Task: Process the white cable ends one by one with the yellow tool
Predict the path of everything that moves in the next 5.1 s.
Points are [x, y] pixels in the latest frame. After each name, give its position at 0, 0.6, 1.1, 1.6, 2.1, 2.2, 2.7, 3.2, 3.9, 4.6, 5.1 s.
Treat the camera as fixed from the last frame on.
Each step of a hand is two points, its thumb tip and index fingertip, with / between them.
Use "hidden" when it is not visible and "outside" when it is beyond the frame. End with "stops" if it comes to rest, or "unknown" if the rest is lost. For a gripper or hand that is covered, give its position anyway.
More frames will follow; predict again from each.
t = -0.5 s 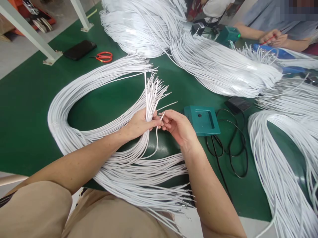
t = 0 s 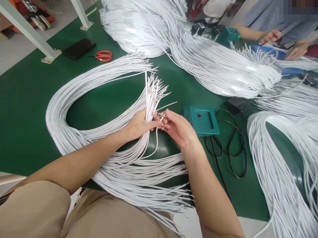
left hand: [163, 122]/[157, 120] [161, 120]/[163, 111] [159, 120]/[159, 111] [159, 121]/[159, 112] [158, 119]/[158, 112] [159, 119]/[158, 115] [161, 126]/[159, 118] [162, 120]/[154, 116] [164, 123]/[155, 119] [163, 120]/[162, 111] [159, 120]/[158, 112]
right hand: [166, 109]/[163, 116] [163, 115]/[161, 120] [173, 117]/[169, 118] [178, 112]/[178, 108] [162, 121]/[160, 120] [151, 133]/[151, 136] [165, 114]/[162, 117] [162, 113]/[160, 116] [166, 108]/[163, 118] [163, 114]/[161, 119] [169, 115]/[166, 114]

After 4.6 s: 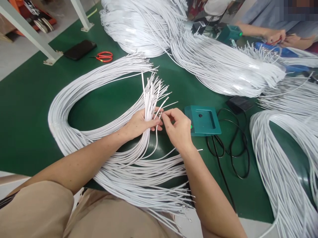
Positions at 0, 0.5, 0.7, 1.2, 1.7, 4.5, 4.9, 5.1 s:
bundle of white cables: [147, 133] [146, 131] [146, 132] [146, 132] [144, 131] [143, 138] [145, 141] [152, 152]
left hand: [163, 120]/[163, 111] [160, 120]/[159, 112] [160, 121]/[158, 112] [160, 121]/[159, 112] [159, 120]/[157, 109] [157, 131]/[155, 122] [159, 132]/[154, 124] [172, 147]/[168, 139]
right hand: [164, 114]/[162, 119] [169, 115]/[167, 114] [173, 117]/[170, 118] [174, 115]/[171, 116] [181, 112]/[182, 103] unknown

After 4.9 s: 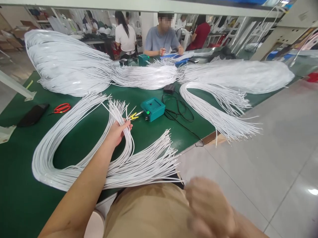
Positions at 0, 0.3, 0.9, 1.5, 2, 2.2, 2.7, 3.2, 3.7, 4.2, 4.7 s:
bundle of white cables: [127, 134] [134, 134] [148, 140] [147, 139] [144, 133] [133, 128] [125, 126] stops
left hand: [131, 122]/[127, 121] [142, 124]/[139, 123] [164, 134]/[161, 133] [162, 130]/[159, 129] [155, 122]/[150, 122] [141, 116]/[133, 117] [128, 116]/[121, 117] [129, 116]/[123, 117] [128, 118]/[127, 114] stops

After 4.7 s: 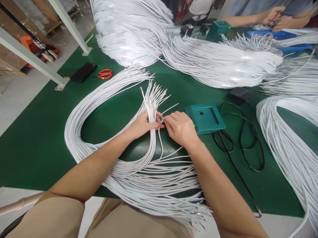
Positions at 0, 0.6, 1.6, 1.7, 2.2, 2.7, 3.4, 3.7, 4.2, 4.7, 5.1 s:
left hand: [162, 125]/[162, 116] [162, 124]/[159, 115] [161, 124]/[158, 116] [160, 124]/[158, 114] [161, 123]/[159, 116] [165, 124]/[163, 119] [167, 124]/[158, 120] [168, 126]/[161, 122] stops
right hand: [167, 120]/[166, 123] [175, 119]/[173, 119] [171, 124]/[169, 118] [157, 141]/[157, 141] [177, 167]/[173, 169] [170, 128]/[168, 127] [165, 117]/[167, 122] [173, 108]/[167, 120] [167, 118]/[169, 122] [169, 114]/[173, 125] [170, 112]/[171, 124]

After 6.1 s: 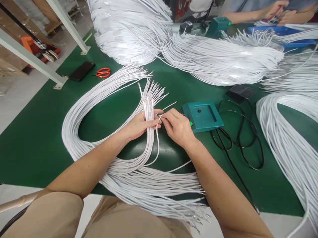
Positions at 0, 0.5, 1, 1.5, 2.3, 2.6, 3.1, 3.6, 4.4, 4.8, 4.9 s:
bundle of white cables: [150, 134] [150, 133] [150, 133] [147, 132] [155, 139] [153, 136] [152, 136] [153, 138] [151, 136] stops
left hand: [161, 121]/[163, 112] [161, 121]/[158, 113] [160, 123]/[158, 114] [157, 120]/[155, 112] [166, 130]/[163, 125] [165, 123]/[158, 121] [165, 123]/[156, 120] [166, 126]/[158, 123] [164, 123]/[162, 117] [163, 122]/[164, 113] [162, 121]/[163, 113]
right hand: [164, 118]/[161, 122] [174, 117]/[171, 118] [175, 114]/[173, 114] [170, 118]/[166, 114] [163, 113]/[164, 113] [162, 116]/[164, 119] [164, 115]/[165, 118] [166, 110]/[166, 122] [166, 113]/[164, 118] stops

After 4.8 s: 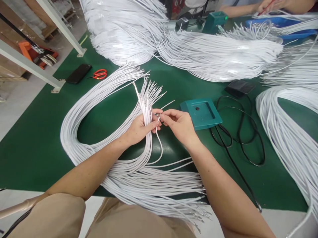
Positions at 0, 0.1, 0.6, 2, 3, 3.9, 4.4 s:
left hand: [161, 122]/[162, 112] [160, 121]/[161, 112] [158, 120]/[157, 112] [155, 120]/[155, 115] [161, 122]/[153, 120] [163, 124]/[155, 121] [161, 122]/[161, 111]
right hand: [161, 114]/[160, 118] [162, 114]/[161, 119] [171, 115]/[168, 116] [157, 158]/[161, 163] [160, 115]/[159, 117] [161, 111]/[162, 121] [161, 115]/[159, 117]

